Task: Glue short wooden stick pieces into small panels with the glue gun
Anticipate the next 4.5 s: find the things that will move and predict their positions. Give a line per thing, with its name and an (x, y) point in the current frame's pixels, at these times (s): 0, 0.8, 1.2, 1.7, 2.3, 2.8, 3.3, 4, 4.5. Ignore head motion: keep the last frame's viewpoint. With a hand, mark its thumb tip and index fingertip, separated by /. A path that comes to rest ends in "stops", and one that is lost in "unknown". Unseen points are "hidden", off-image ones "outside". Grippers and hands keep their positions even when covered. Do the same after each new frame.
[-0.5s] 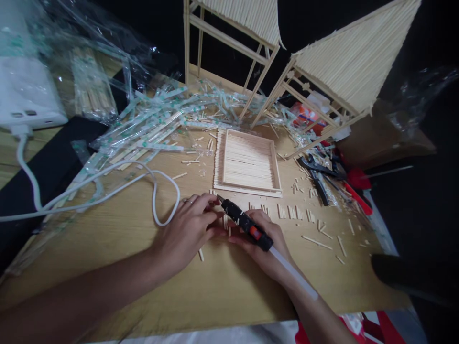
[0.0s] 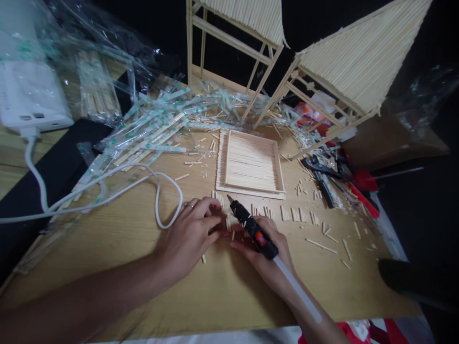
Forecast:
black hot glue gun: (252, 227) (264, 231) (271, 235) (279, 251) (270, 246) (267, 244) (268, 246) (296, 248) (265, 227)
short wooden stick piece: (233, 235) (246, 231) stops
left hand: (223, 228)/(224, 226) (225, 229)/(229, 219) stops
right hand: (235, 240)/(241, 230) (251, 238)/(255, 232) (260, 241)/(260, 237) (263, 261)/(260, 263) (255, 254)/(255, 256) (252, 254)/(253, 259) (253, 257)/(259, 271) (268, 254)/(271, 259) (250, 238)/(257, 230)

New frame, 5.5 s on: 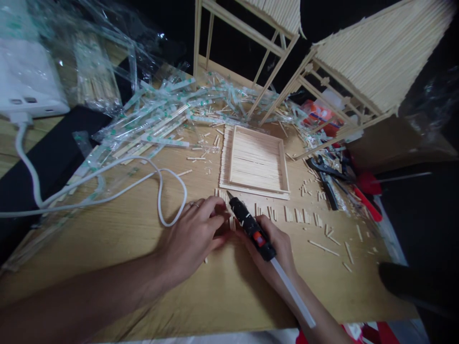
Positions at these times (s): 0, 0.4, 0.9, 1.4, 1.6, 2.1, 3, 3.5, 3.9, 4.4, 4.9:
black hot glue gun: (251, 226) (257, 229) (268, 216) (281, 248) (276, 251) (276, 250) (268, 217) (269, 223) (260, 223) (255, 225) (254, 227)
short wooden stick piece: hidden hidden (250, 217) (249, 217) (249, 217) (249, 217) (250, 217) (246, 223) (240, 224) (236, 224) hidden
left hand: (226, 231)/(224, 227) (226, 232)/(229, 223) (230, 232)/(232, 217) (229, 231)/(231, 216) (229, 229)/(231, 217) (227, 228)/(232, 216) (228, 229)/(232, 217) (227, 231)/(230, 218) (227, 233)/(229, 220) (227, 233)/(226, 224) (225, 232)/(227, 226)
right hand: (247, 233)/(248, 234) (247, 232)/(251, 231) (253, 222)/(259, 219) (262, 259)/(262, 262) (259, 261)/(260, 267) (259, 259)/(261, 273) (258, 223)/(261, 219) (256, 228)/(259, 224) (246, 230)/(250, 225) (247, 232)/(248, 229) (246, 232)/(249, 231)

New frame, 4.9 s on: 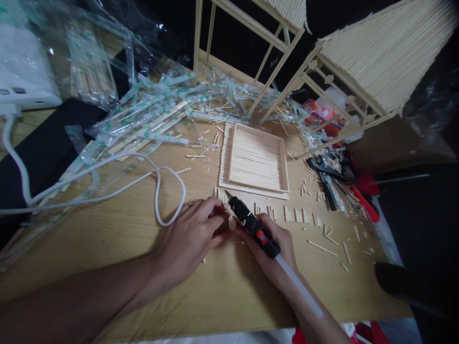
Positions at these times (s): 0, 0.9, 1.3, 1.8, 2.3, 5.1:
black hot glue gun: (253, 226) (337, 264) (323, 266) (311, 276) (393, 305) (352, 296)
small tapered stick panel: (232, 224) (227, 205) (225, 197) stops
left hand: (224, 232)/(226, 226) (242, 236)/(248, 227) (234, 253)/(243, 244) (262, 281)/(269, 252) (309, 283)/(301, 241) (250, 222)/(257, 201)
right hand: (245, 232)/(248, 231) (311, 259)/(310, 251) (310, 267)/(308, 257) (310, 281)/(306, 273) (370, 291)/(359, 276) (329, 295)/(318, 286)

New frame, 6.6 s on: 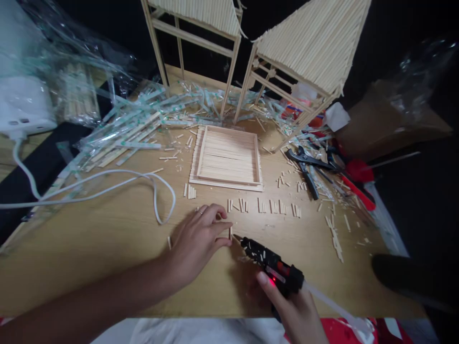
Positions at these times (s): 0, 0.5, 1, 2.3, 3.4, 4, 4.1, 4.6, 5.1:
black hot glue gun: (273, 265) (272, 263) (270, 260) (271, 265) (236, 204) (249, 207) (251, 216) (240, 226) (244, 223)
small wooden stick panel: (230, 233) (230, 233) (230, 234) (231, 234) (221, 224) stops
short wooden stick piece: (228, 205) (228, 205) (228, 205) (228, 205) hidden (231, 212) (230, 220) (226, 226) (227, 225)
left hand: (228, 240)/(233, 227) (229, 240)/(233, 228) (229, 239)/(233, 228) (230, 240)/(233, 228) (218, 228)/(222, 222) (217, 229)/(221, 226) (215, 228)/(221, 226) (215, 224)/(218, 224) (216, 228)/(219, 222)
right hand: (260, 274)/(256, 283) (258, 270)/(254, 286) (255, 267)/(254, 287) (256, 273)/(259, 302) (238, 215)/(230, 209) (237, 217)/(235, 207) (236, 224)/(237, 213) (234, 233)/(234, 228) (234, 234)/(237, 223)

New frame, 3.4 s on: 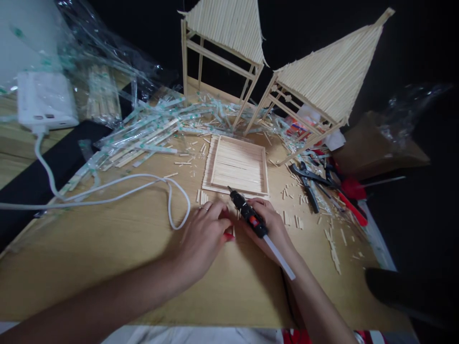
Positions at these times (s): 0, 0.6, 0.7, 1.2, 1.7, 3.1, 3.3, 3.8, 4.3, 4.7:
black hot glue gun: (248, 213) (262, 216) (263, 225) (250, 234) (254, 232) (252, 232) (274, 235) (276, 256) (270, 252) (270, 256)
short wooden stick piece: hidden (242, 220) (241, 228) (236, 234) (236, 232) hidden hidden hidden hidden hidden
right hand: (249, 223)/(243, 217) (250, 225)/(248, 216) (249, 233)/(249, 222) (245, 241)/(246, 236) (244, 242)/(247, 231) (243, 243)/(245, 234) (252, 243)/(256, 233) (261, 264)/(261, 267) (256, 259)/(256, 268) (255, 265)/(260, 280)

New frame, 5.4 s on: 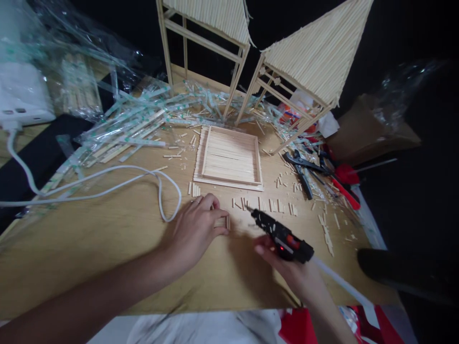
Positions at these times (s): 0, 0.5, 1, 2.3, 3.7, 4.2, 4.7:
black hot glue gun: (282, 237) (246, 199) (249, 215) (255, 219) (247, 199) (250, 213) (272, 242)
short wooden stick piece: (233, 203) (233, 202) (233, 219) (231, 223) hidden hidden hidden
short wooden stick piece: (238, 206) hidden hidden hidden (238, 208) (236, 224) (237, 225)
right hand: (258, 243)/(260, 247) (242, 208)/(242, 208) (240, 223)/(248, 224) (241, 226)/(244, 223) (248, 210)/(247, 210) (239, 223)/(244, 224) (253, 242)/(257, 249)

